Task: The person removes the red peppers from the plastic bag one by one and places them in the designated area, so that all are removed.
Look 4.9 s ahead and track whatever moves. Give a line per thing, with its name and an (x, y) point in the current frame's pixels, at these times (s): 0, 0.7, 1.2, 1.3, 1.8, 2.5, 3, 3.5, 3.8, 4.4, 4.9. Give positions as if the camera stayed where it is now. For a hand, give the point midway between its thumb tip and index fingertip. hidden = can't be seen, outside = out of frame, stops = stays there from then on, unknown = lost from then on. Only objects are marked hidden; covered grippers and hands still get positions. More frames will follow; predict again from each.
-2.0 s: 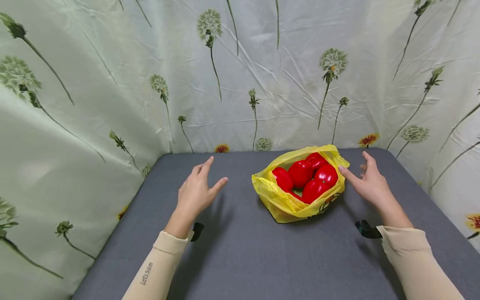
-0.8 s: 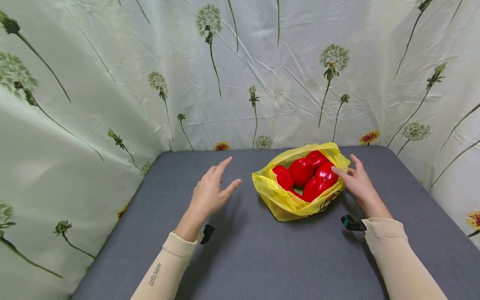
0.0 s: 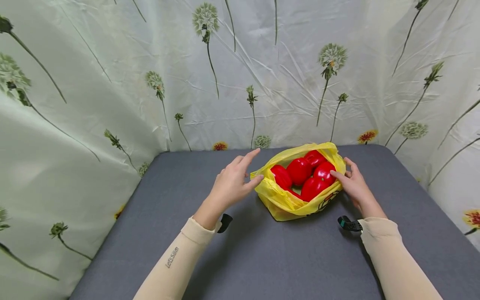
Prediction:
red bell pepper: (299, 171) (299, 171) (299, 171) (299, 171) (299, 171) (300, 171) (300, 171) (300, 171) (300, 170) (299, 165) (294, 155)
left hand: (260, 165) (281, 165) (300, 161) (303, 161) (304, 156) (298, 160) (300, 163) (301, 165) (299, 164) (296, 158) (289, 149)

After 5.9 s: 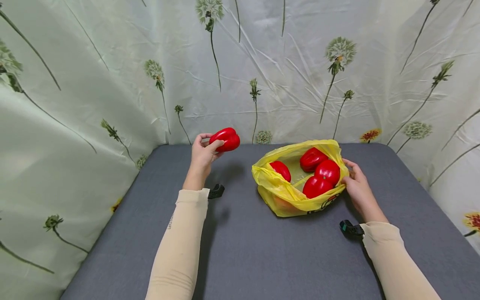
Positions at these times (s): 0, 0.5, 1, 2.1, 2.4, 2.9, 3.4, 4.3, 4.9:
red bell pepper: (225, 140) (201, 153) (191, 159) (183, 165) stops
left hand: (216, 138) (190, 152) (180, 158) (172, 167) (170, 169) (169, 172) (162, 165) (220, 137) (297, 157)

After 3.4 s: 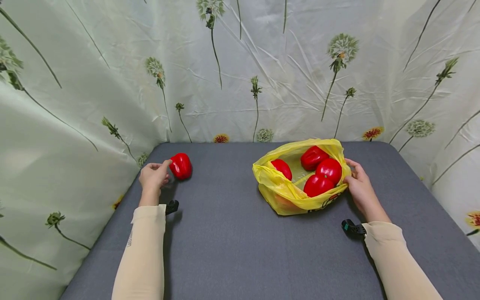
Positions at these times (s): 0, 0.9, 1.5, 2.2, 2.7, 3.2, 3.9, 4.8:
left hand: (163, 163) (221, 135) (298, 155) (319, 166) (322, 171) (322, 182) (321, 186) (321, 181)

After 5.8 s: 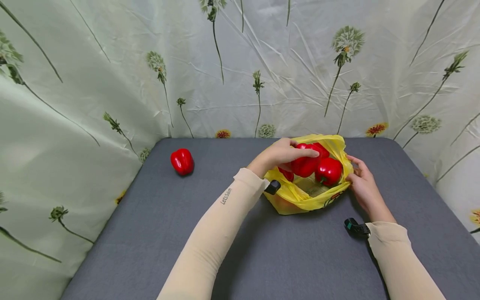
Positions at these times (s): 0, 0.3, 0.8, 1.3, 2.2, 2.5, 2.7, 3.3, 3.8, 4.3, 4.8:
red bell pepper: (305, 162) (292, 153) (267, 142) (242, 141) (216, 153) (215, 155) stops
left hand: (308, 154) (296, 147) (268, 135) (239, 133) (212, 145) (211, 150) (210, 150) (208, 150) (207, 144) (214, 130) (257, 122)

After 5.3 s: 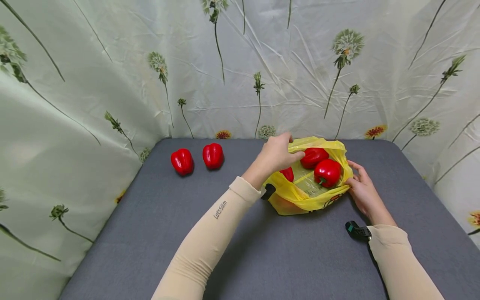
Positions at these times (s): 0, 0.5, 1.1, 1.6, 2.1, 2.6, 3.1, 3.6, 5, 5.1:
red bell pepper: (287, 173) (287, 173) (288, 170) (294, 172) (302, 173) (302, 173) (302, 173) (304, 173) (293, 141) (289, 139)
left hand: (296, 148) (292, 161) (285, 167) (291, 170) (305, 169) (301, 169) (302, 172) (304, 171) (293, 137) (289, 135)

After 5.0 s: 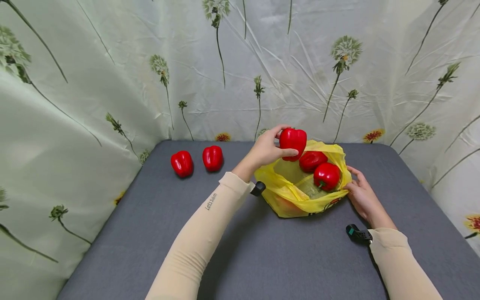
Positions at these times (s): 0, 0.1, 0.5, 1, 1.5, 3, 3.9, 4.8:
red bell pepper: (293, 143) (289, 142) (268, 135) (251, 141) (244, 152) (241, 155) stops
left hand: (293, 139) (289, 138) (268, 130) (249, 136) (240, 146) (235, 151) (249, 130) (324, 138)

